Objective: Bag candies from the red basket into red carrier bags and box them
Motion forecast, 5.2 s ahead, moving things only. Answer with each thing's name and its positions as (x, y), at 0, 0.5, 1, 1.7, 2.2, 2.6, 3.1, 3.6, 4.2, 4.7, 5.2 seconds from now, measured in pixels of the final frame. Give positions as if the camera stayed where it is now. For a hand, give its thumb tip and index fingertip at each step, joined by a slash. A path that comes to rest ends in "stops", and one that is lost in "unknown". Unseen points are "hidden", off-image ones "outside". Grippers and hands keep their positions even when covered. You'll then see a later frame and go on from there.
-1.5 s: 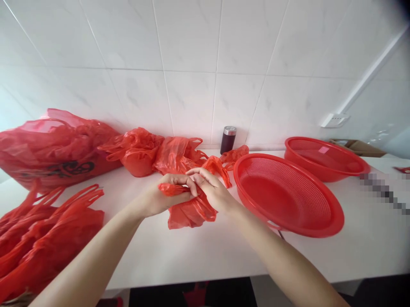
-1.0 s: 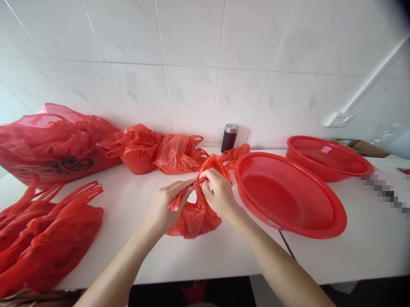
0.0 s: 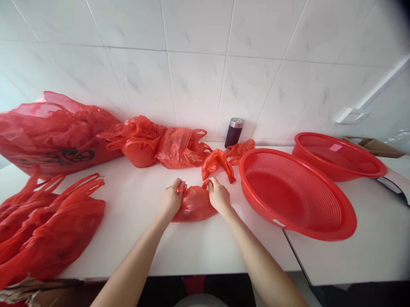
red carrier bag of candies: (195, 204) (195, 202) (195, 209) (195, 205) (196, 207) (198, 208) (196, 215) (194, 222) (182, 217) (190, 223) hidden
left hand: (183, 185)/(184, 189) (182, 183)/(184, 186) (180, 206)/(174, 202) (181, 196)/(181, 192) (182, 198)/(186, 193) (194, 198)/(192, 190) (186, 194)/(191, 194) (178, 207)/(186, 203) (121, 211)/(109, 195) (187, 212)/(192, 208) unknown
right hand: (211, 185)/(208, 184) (211, 185)/(210, 182) (210, 198)/(207, 191) (212, 194)/(210, 193) (212, 193)/(211, 195) (205, 201)/(209, 193) (208, 195)/(210, 185) (226, 190)/(220, 183) (221, 184)/(217, 173) (233, 182)/(232, 170) (134, 238)/(135, 234)

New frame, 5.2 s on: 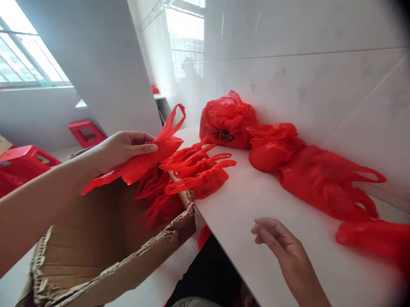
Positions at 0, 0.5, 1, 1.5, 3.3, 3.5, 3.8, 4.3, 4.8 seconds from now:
red carrier bag of candies: (144, 159) (146, 210) (160, 197) (160, 197) (160, 197) (160, 197) (160, 197) hidden hidden
knotted red bag of candies: (206, 181) (206, 181) (206, 181) (208, 179) hidden hidden (174, 224) stops
knotted red bag of candies: (197, 167) (197, 167) (197, 167) (197, 167) (197, 167) (197, 167) (197, 167) (204, 170) (147, 209)
left hand: (152, 144)/(157, 152) (161, 215)/(158, 213) (167, 185)/(167, 185) (212, 177)/(204, 177) unknown
right hand: (263, 231)/(256, 224) (194, 222)/(188, 206) (196, 220)/(189, 207) stops

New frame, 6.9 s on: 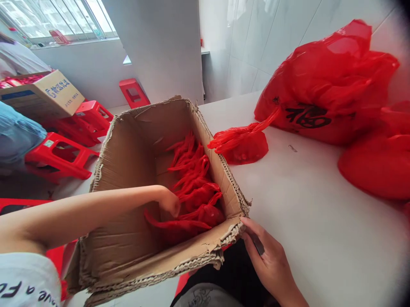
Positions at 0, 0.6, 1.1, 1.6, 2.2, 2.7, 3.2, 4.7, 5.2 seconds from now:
knotted red bag of candies: (179, 229) (186, 240) (186, 240) (186, 240) (186, 240) hidden hidden hidden hidden
knotted red bag of candies: (245, 147) (249, 147) (250, 150) (198, 187) (171, 226) (174, 231) (183, 243) stops
left hand: (184, 216)/(183, 212) (256, 145)/(246, 139) (254, 149)/(251, 144) (187, 168)/(188, 168) (167, 230)/(175, 213) unknown

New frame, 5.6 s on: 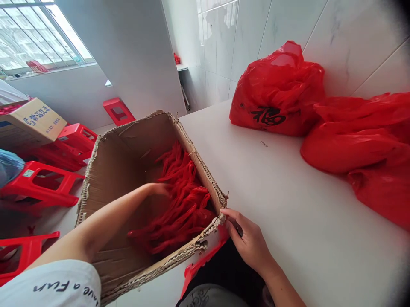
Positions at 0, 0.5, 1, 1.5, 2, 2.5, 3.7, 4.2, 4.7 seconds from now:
right hand: (230, 223)/(222, 211) (327, 252)/(308, 231) outside unknown

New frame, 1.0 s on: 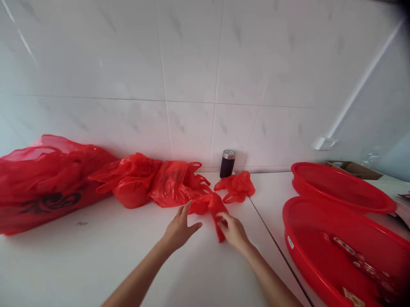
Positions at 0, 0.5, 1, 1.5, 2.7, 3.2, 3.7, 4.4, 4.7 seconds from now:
thin red carrier bag: (209, 207) (217, 242) (216, 244) (209, 245) (210, 294) (198, 290) (185, 304) (191, 301) (191, 295)
red perforated basket: (349, 256) (349, 256) (349, 256) (349, 256) (349, 256) (318, 254) (288, 253) (271, 244) (271, 244)
handful of wrapped candies: (359, 264) (359, 264) (359, 264) (359, 264) (359, 264) (359, 264) (359, 264) (283, 259) (276, 266)
left hand: (197, 223)/(191, 202) (202, 232)/(207, 226) (176, 249)/(175, 244) (199, 241)/(207, 242) (154, 301)/(158, 281) (160, 254)/(149, 269) (148, 273)/(143, 285) (154, 283)/outside (158, 279)/(145, 302)
right hand: (221, 224)/(215, 217) (232, 253)/(231, 225) (243, 220)/(242, 224) (210, 247)/(213, 225) unknown

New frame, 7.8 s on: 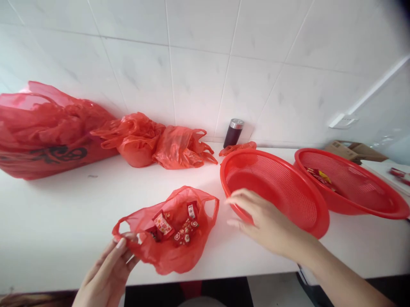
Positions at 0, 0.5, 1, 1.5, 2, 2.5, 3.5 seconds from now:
thin red carrier bag: (174, 230) (172, 228) (187, 211) (183, 181) (176, 187) (186, 195) (167, 200)
left hand: (127, 238)/(134, 232) (110, 204)/(118, 206) (158, 202)/(143, 188) (135, 127)/(146, 126) (132, 120)/(145, 124) (188, 171)/(191, 162) (178, 169)/(180, 177)
right hand: (230, 212)/(224, 198) (197, 195)/(192, 187) (223, 173)/(217, 166) (237, 146)/(231, 134) (220, 139)/(213, 134) (169, 137)/(166, 135) (193, 158)/(182, 143)

